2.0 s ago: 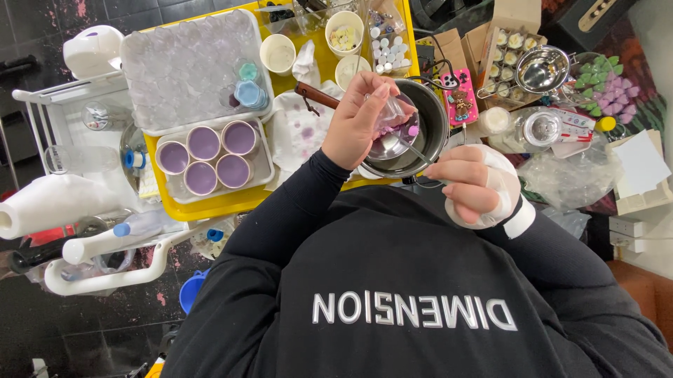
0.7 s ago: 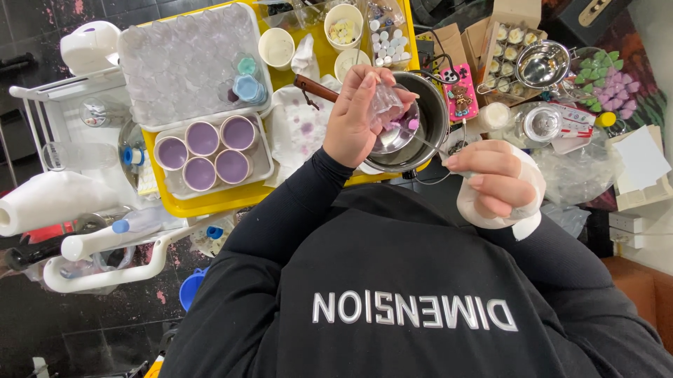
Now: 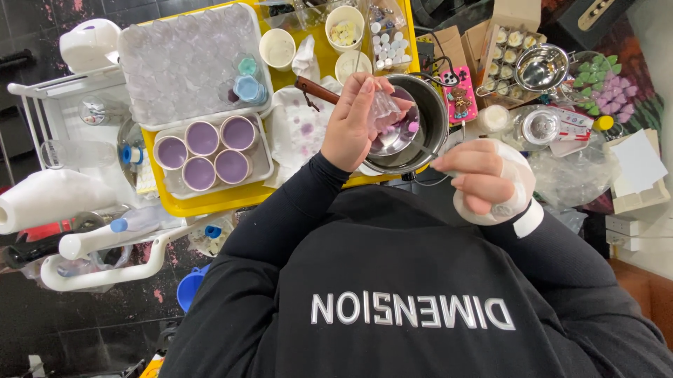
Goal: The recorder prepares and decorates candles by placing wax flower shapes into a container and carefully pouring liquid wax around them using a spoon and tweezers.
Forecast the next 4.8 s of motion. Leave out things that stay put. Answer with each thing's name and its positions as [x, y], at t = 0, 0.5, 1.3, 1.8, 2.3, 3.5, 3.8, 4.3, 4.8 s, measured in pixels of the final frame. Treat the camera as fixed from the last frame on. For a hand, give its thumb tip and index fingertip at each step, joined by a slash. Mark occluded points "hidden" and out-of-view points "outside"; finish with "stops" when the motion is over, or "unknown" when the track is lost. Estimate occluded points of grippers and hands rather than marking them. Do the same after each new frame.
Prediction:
thin long metal spoon: [420, 148] [416, 147] [437, 140] [404, 147] [424, 141] [412, 134] [411, 153] [411, 152] [422, 149]
left hand: [366, 85]/[377, 90] [355, 84]/[370, 89] [368, 84]/[381, 75] [373, 82]/[389, 87] [368, 87]/[388, 84] [364, 86]/[381, 89] [363, 87]/[380, 88] [353, 87]/[374, 87] [358, 84]/[374, 77]
right hand: [462, 202]/[464, 180] [466, 186]/[466, 174] [521, 212]/[502, 181] [426, 214]/[428, 181] [470, 200]/[462, 173] [442, 176]/[450, 158] [461, 207]/[461, 186] [480, 212]/[468, 184] [498, 208]/[482, 180]

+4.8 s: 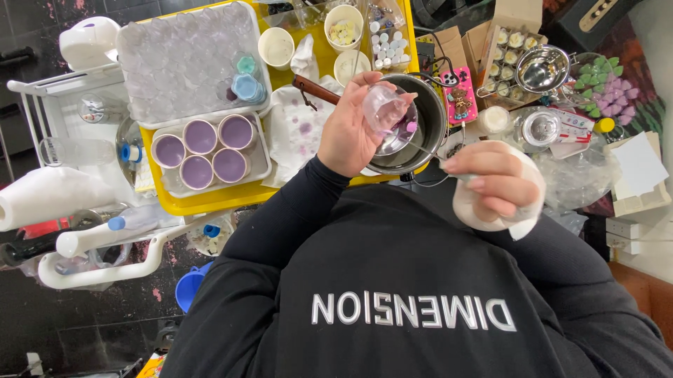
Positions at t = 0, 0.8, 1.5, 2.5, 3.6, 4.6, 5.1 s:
small clear plastic cup: [384, 108] [387, 113] [395, 121] [396, 127] [360, 122] [206, 99] hidden
thin long metal spoon: [425, 150] [407, 155] [424, 148] [414, 164] [457, 133] [406, 156] [399, 147]
left hand: [361, 85]/[376, 78] [373, 80]/[391, 86] [386, 94]/[401, 95] [399, 98]/[400, 108] [333, 96]/[366, 105] [227, 111]/[197, 83] [201, 105]/[187, 74]
right hand: [500, 211]/[484, 182] [423, 231]/[428, 196] [431, 216]/[442, 187] [433, 244]/[439, 210] [545, 161]/[520, 145] [430, 148]/[427, 147] [417, 160]/[415, 155]

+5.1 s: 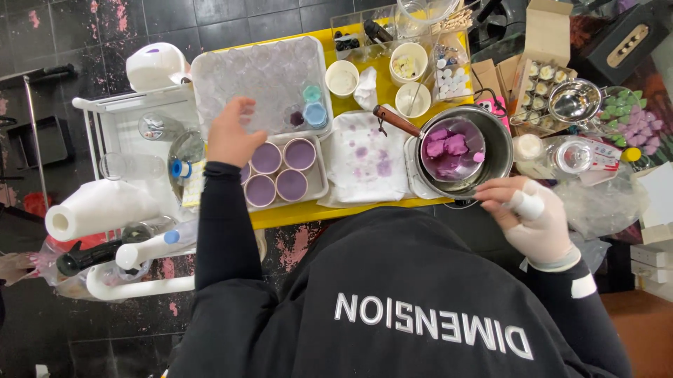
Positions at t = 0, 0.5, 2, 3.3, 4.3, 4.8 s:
thin long metal spoon: [466, 188] [460, 177] [492, 164] [452, 179] [452, 168] [486, 165]
left hand: [262, 132]/[252, 103] [299, 86]/[301, 56] [381, 142]/[388, 116] [389, 136]/[405, 128] stops
right hand: [484, 202]/[483, 197] [472, 198]/[475, 190] [516, 187]/[513, 181] [459, 204]/[450, 194] [468, 171]/[467, 169] [504, 174]/[503, 163]

